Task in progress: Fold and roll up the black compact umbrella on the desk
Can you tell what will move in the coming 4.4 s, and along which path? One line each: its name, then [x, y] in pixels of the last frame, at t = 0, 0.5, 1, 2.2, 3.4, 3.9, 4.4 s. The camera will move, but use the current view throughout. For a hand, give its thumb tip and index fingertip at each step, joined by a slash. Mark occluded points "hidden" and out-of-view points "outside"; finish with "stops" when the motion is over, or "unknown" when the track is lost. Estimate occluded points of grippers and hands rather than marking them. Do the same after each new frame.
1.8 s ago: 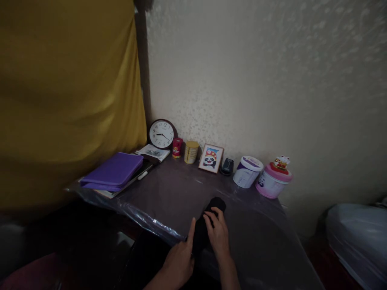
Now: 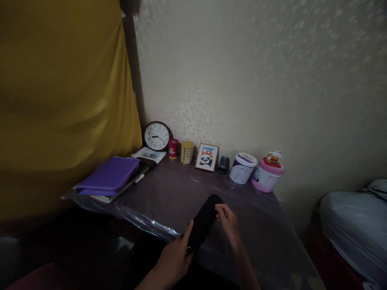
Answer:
black compact umbrella: [203, 222] [203, 222] [204, 221] [194, 212] [212, 204] [208, 211] [206, 215]
left hand: [188, 255]/[191, 221] [184, 258]/[200, 226] [184, 253]/[195, 222] [168, 233]/[176, 215] [187, 231]/[178, 244] unknown
right hand: [218, 206]/[214, 207] [203, 213]/[197, 208] [216, 213]/[212, 208] [235, 231]/[232, 228] unknown

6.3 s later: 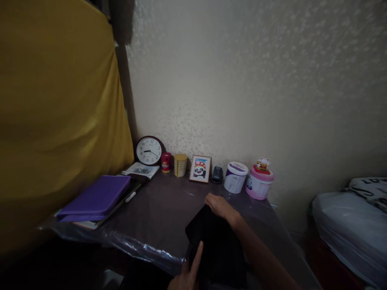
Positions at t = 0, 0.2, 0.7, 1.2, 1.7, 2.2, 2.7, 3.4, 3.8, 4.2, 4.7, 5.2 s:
black compact umbrella: [212, 243] [211, 244] [210, 237] [209, 243] [213, 238] [210, 235] [207, 234] [209, 231] [211, 232] [213, 232] [211, 233] [210, 236]
left hand: [192, 278]/[198, 244] [189, 283]/[203, 247] [195, 286]/[200, 244] [195, 285]/[195, 243] [199, 276]/[192, 241] [202, 271]/[191, 240] [200, 274]/[192, 241] [189, 273]/[194, 256] [205, 227]/[211, 227] [211, 218]/[216, 215] [200, 225]/[202, 218] [203, 260]/[200, 237]
right hand: [208, 201]/[207, 204] [206, 203]/[205, 206] [205, 231]/[200, 232] [204, 216]/[200, 217] [237, 209]/[233, 207] [230, 247]/[230, 241] [209, 240]/[211, 225] [193, 252]/[188, 246] [195, 257]/[190, 248] [196, 254]/[191, 250] [198, 256]/[191, 249] [237, 244]/[236, 236]

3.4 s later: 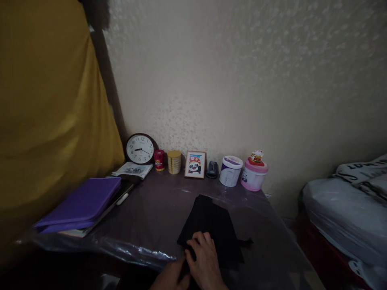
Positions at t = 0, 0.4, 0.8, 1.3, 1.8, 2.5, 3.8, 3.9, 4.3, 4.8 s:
black compact umbrella: [206, 227] [209, 229] [211, 227] [209, 229] [207, 232] [206, 231] [203, 227] [204, 227] [204, 227] [202, 235]
left hand: [188, 272]/[192, 254] [202, 225]/[208, 223] [208, 214]/[213, 211] [197, 223]/[199, 215] [202, 257]/[198, 234] [200, 265]/[193, 239] [203, 274]/[187, 237] [203, 274]/[191, 234] [203, 271]/[192, 239] [206, 267]/[190, 239]
right hand: [191, 250]/[186, 245] [193, 254]/[188, 246] [194, 251]/[189, 248] [196, 253]/[189, 247] [234, 237]/[234, 230] [229, 254]/[233, 244] [196, 249]/[188, 253] [196, 251]/[189, 256] [198, 235]/[191, 233] [198, 204]/[194, 205]

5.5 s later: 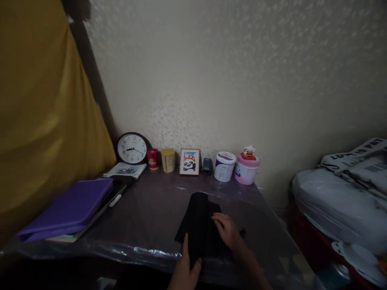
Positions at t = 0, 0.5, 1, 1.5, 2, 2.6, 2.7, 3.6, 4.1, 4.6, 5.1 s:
left hand: [198, 257]/[186, 234] [197, 253]/[184, 233] [196, 255]/[184, 233] [195, 257]/[184, 234] [196, 258]/[182, 234] [196, 261]/[187, 233] [196, 260]/[186, 232] [197, 257]/[185, 232] [190, 237]/[192, 242] unknown
right hand: [218, 220]/[213, 218] [224, 213]/[222, 213] [219, 223]/[218, 218] [199, 209]/[200, 202] [188, 219]/[189, 208] [185, 223]/[179, 223] [190, 223]/[183, 224] [207, 195]/[204, 195] [239, 213]/[235, 210] unknown

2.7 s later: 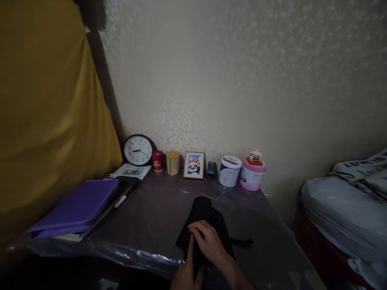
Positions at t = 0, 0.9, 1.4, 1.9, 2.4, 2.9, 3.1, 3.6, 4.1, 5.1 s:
left hand: [200, 269]/[190, 238] [200, 265]/[189, 237] [195, 244]/[196, 249] unknown
right hand: [194, 229]/[187, 230] [211, 200]/[208, 200] [246, 221]/[241, 218] unknown

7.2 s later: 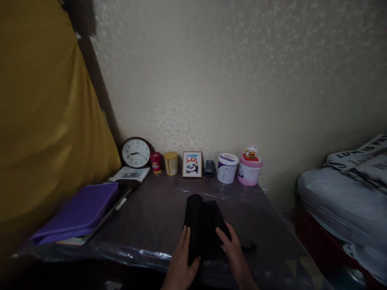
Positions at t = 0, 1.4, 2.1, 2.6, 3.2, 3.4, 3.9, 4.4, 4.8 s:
left hand: [194, 256]/[189, 228] [191, 255]/[187, 240] [190, 259]/[185, 236] [190, 258]/[184, 237] [192, 257]/[184, 236] [193, 256]/[184, 235] [192, 256]/[184, 235] [193, 257]/[185, 236] [188, 258]/[185, 241]
right hand: [219, 228]/[219, 220] [191, 242]/[185, 235] [194, 242]/[188, 244] [190, 211]/[185, 209] [211, 204]/[211, 197] [219, 214]/[217, 208] [207, 224]/[206, 216] [192, 230]/[190, 222] [189, 240]/[183, 238]

